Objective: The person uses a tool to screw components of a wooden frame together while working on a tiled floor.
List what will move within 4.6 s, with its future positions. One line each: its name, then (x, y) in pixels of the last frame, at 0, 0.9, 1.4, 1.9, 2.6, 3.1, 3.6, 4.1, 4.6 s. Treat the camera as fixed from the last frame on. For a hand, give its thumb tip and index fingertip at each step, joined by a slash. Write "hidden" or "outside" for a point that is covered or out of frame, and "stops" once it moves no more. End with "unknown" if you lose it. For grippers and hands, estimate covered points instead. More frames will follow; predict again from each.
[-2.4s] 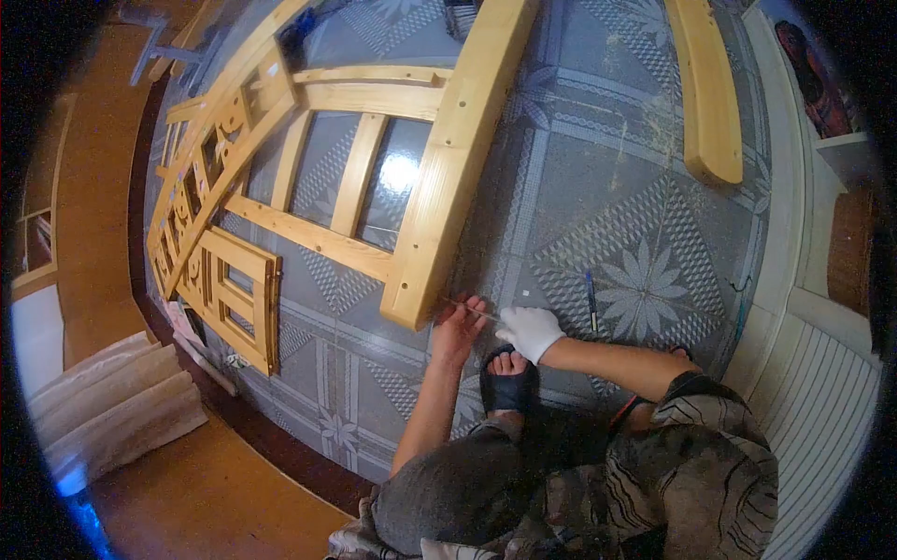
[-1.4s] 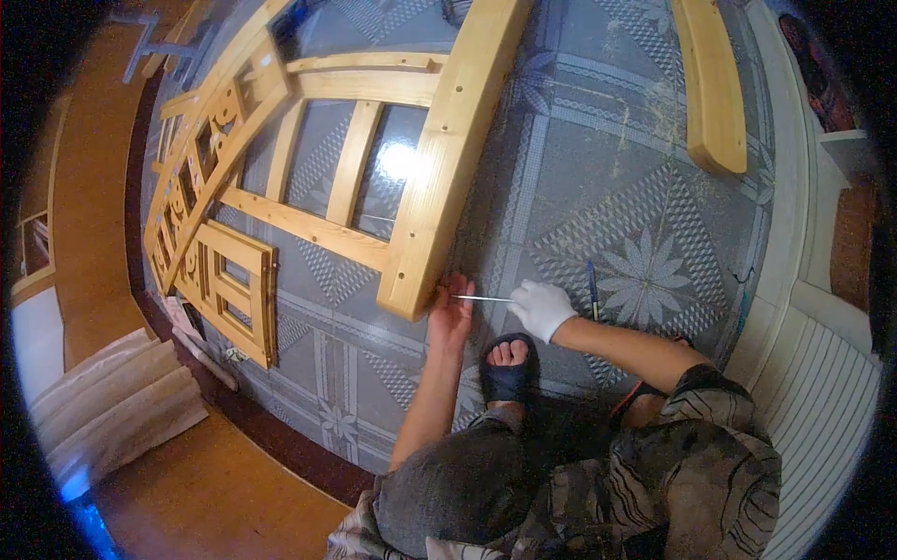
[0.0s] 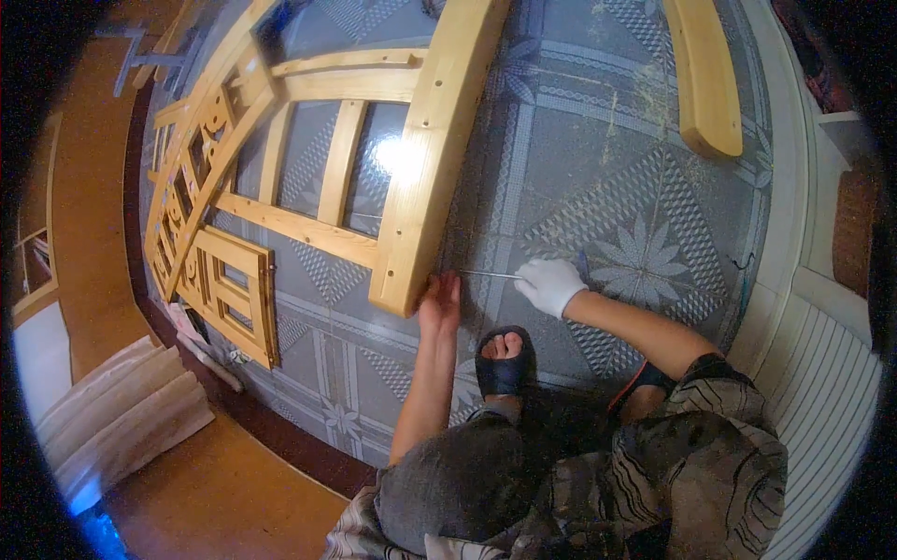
long metal hex key: (491, 274) (509, 132) (501, 115) (487, 122) (495, 110) (488, 129) (487, 115) (494, 115) (502, 120)
left hand: (434, 278)/(436, 270) (423, 283)/(428, 279) (460, 276)/(468, 274) (473, 118)/(478, 126) (469, 117)/(477, 117) (466, 117)/(469, 113) (467, 117)/(471, 112) stops
right hand: (522, 283)/(530, 281) (536, 144)/(531, 163) (525, 123)/(522, 134) (502, 125)/(497, 139) (530, 111)/(529, 109) (515, 137)/(518, 143) (525, 120)/(527, 123) (529, 121)/(528, 123) (528, 112)/(518, 121)

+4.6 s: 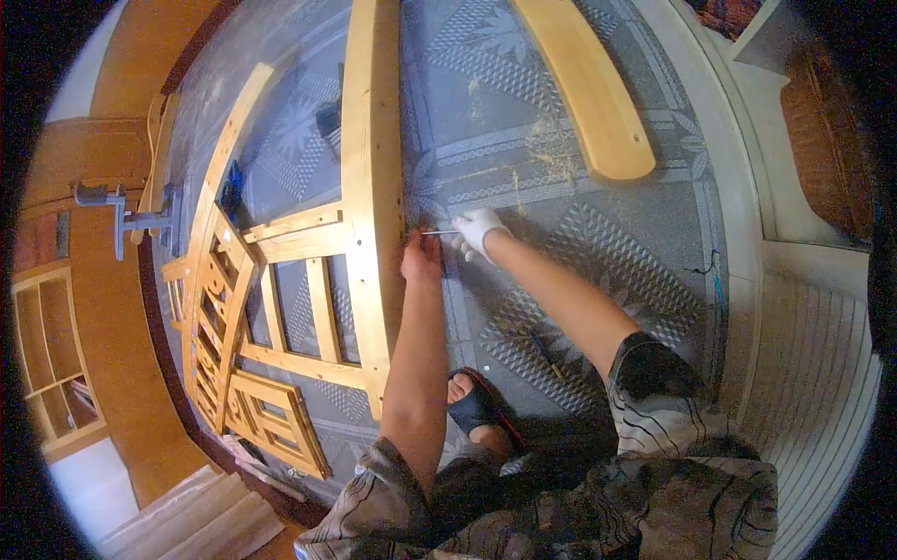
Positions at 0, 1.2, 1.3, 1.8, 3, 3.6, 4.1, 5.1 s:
long metal hex key: (439, 231) (437, 235) (441, 233) (434, 225) (431, 218) (434, 199) (439, 201) (435, 195)
left hand: (411, 231)/(418, 228) (413, 237)/(415, 231) (416, 238)/(417, 232) (412, 236)/(415, 229) (412, 225)/(417, 223) (414, 199)/(419, 198) (415, 200)/(420, 192) (403, 231)/(360, 202)
right hand: (454, 219)/(451, 228) (450, 236)/(464, 260) (454, 225)/(458, 251) (443, 215)/(450, 231) (450, 215)/(460, 213) (443, 194)/(450, 212) (451, 213)/(460, 219) (461, 194)/(470, 193)

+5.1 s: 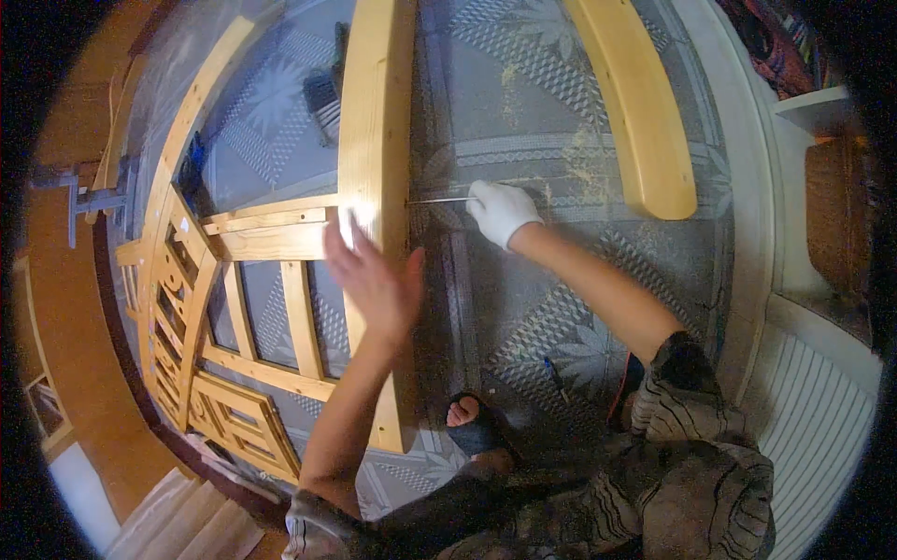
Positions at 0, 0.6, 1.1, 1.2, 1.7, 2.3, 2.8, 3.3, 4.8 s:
long metal hex key: (446, 200) (427, 209) (424, 237) (428, 233) (420, 231) (427, 232) (498, 253) (563, 293) hidden
wooden frame with thick post and slats: (364, 221) (351, 238) (348, 265) (353, 261) (355, 260) (354, 258) (366, 270) (368, 264) (337, 275)
curved wooden plank: (631, 84) (631, 84) (631, 84) (631, 84) (631, 84) (631, 84) (631, 84) (617, 38) outside
left hand: (411, 248)/(363, 213) (385, 274)/(336, 246) (380, 303)/(333, 271) (385, 302)/(338, 270) (384, 298)/(337, 268) (384, 299)/(338, 268) (395, 309)/(351, 284) (396, 307)/(354, 286) (369, 327)/(328, 303)
right hand: (475, 200)/(483, 199) (434, 212)/(443, 228) (446, 245)/(452, 239) (452, 243)/(455, 236) (439, 241)/(445, 239) (439, 242)/(449, 236) (529, 255)/(530, 249) (662, 132)/(677, 128) (405, 154)/(391, 165)

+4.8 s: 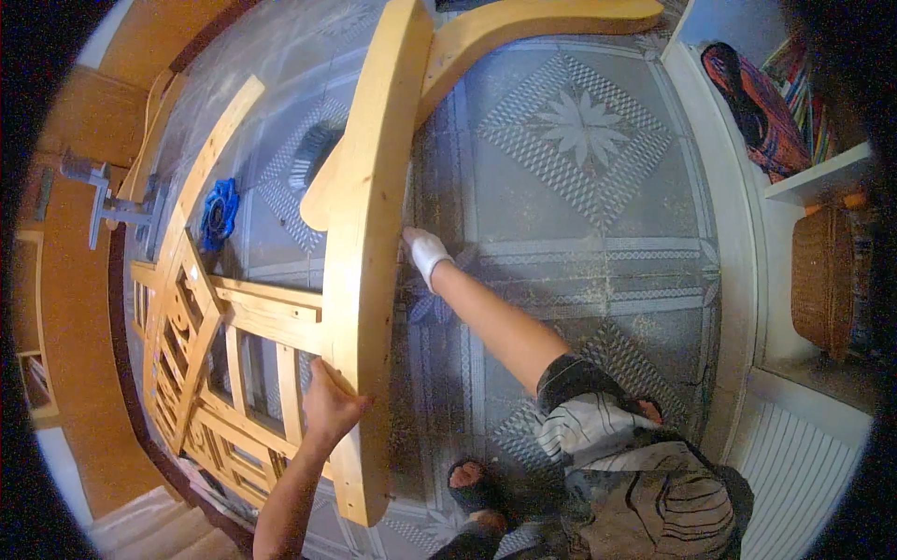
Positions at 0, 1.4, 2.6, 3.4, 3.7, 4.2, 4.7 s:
long metal hex key: hidden hidden (508, 360) (408, 323) (413, 319) (416, 325) (412, 359)
wooden frame with thick post and slats: (341, 344) (345, 369) stops
curved wooden plank: (451, 56) (316, 228) stops
blue pen: hidden (473, 374) (506, 290) stops
left hand: (367, 395)/(330, 369) (452, 399)/(450, 392) (507, 362)/(506, 354) (412, 311)/(421, 309) (411, 311)/(421, 307) (414, 325)/(417, 317) (411, 355)/(412, 351)
right hand: (410, 233)/(396, 242) (479, 383)/(487, 374) (522, 359)/(527, 351) (427, 316)/(432, 327) (424, 314)/(428, 322) (428, 326)/(432, 332) (426, 354)/(429, 367)

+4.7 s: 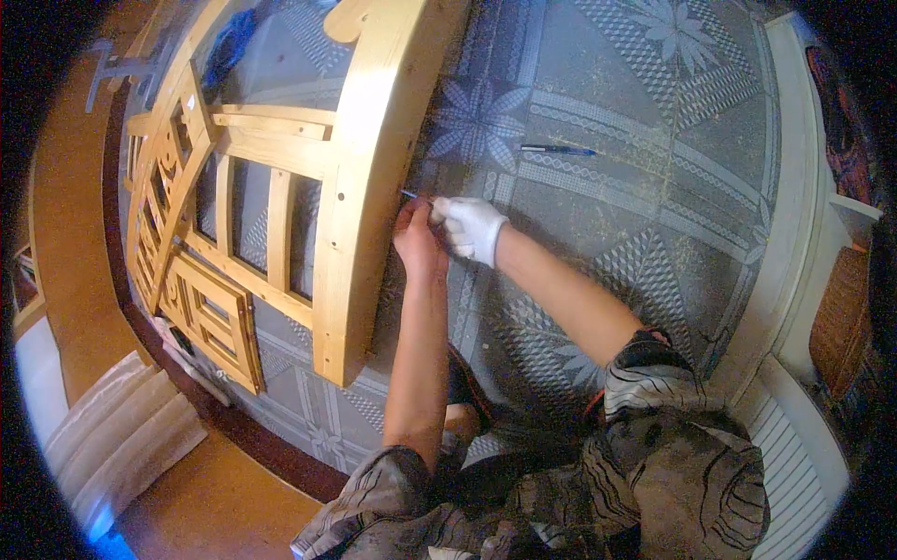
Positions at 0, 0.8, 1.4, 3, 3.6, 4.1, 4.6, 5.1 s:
long metal hex key: (423, 199) (431, 198) (432, 200) (441, 201) (440, 195) (457, 205) (459, 194) (456, 196)
left hand: (420, 199)/(422, 196) (420, 194)/(423, 188) (420, 194)/(423, 192) (419, 191)/(423, 185) (416, 189)/(417, 181) (435, 190)/(436, 180) (438, 187)/(439, 172) (439, 184)/(442, 174)
right hand: (439, 201)/(438, 217) (453, 209)/(450, 205) (468, 223)/(473, 221) (474, 191)/(476, 219) (468, 221)/(481, 210) (481, 202)/(499, 220) (496, 178)/(499, 217) (481, 211)/(498, 209)

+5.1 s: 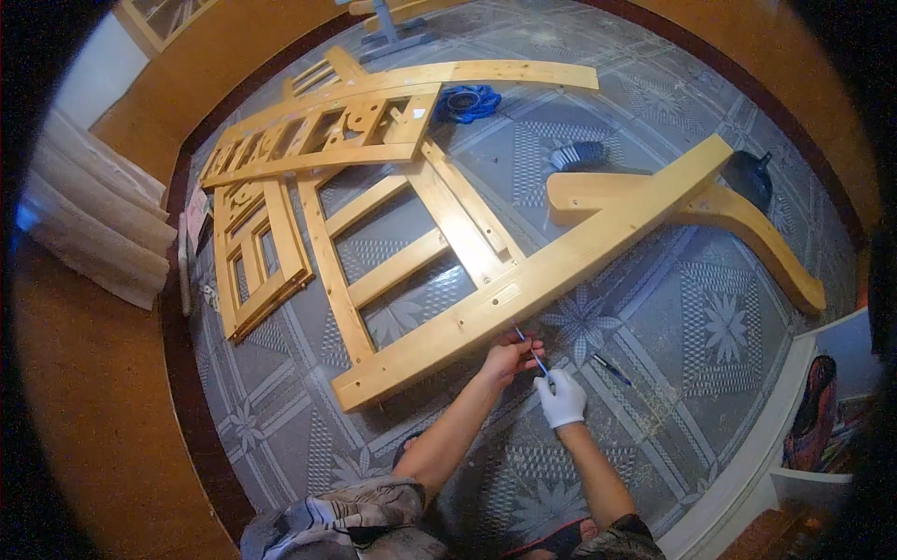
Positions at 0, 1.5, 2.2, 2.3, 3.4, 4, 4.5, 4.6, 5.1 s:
right hand: (544, 376)/(552, 382) (553, 368)/(544, 390) (559, 364)/(544, 381) (556, 365)/(544, 382) (546, 376)/(549, 381) (549, 370)/(556, 374) (557, 366)/(551, 382) (546, 372)/(547, 382) (563, 364)/(551, 385)

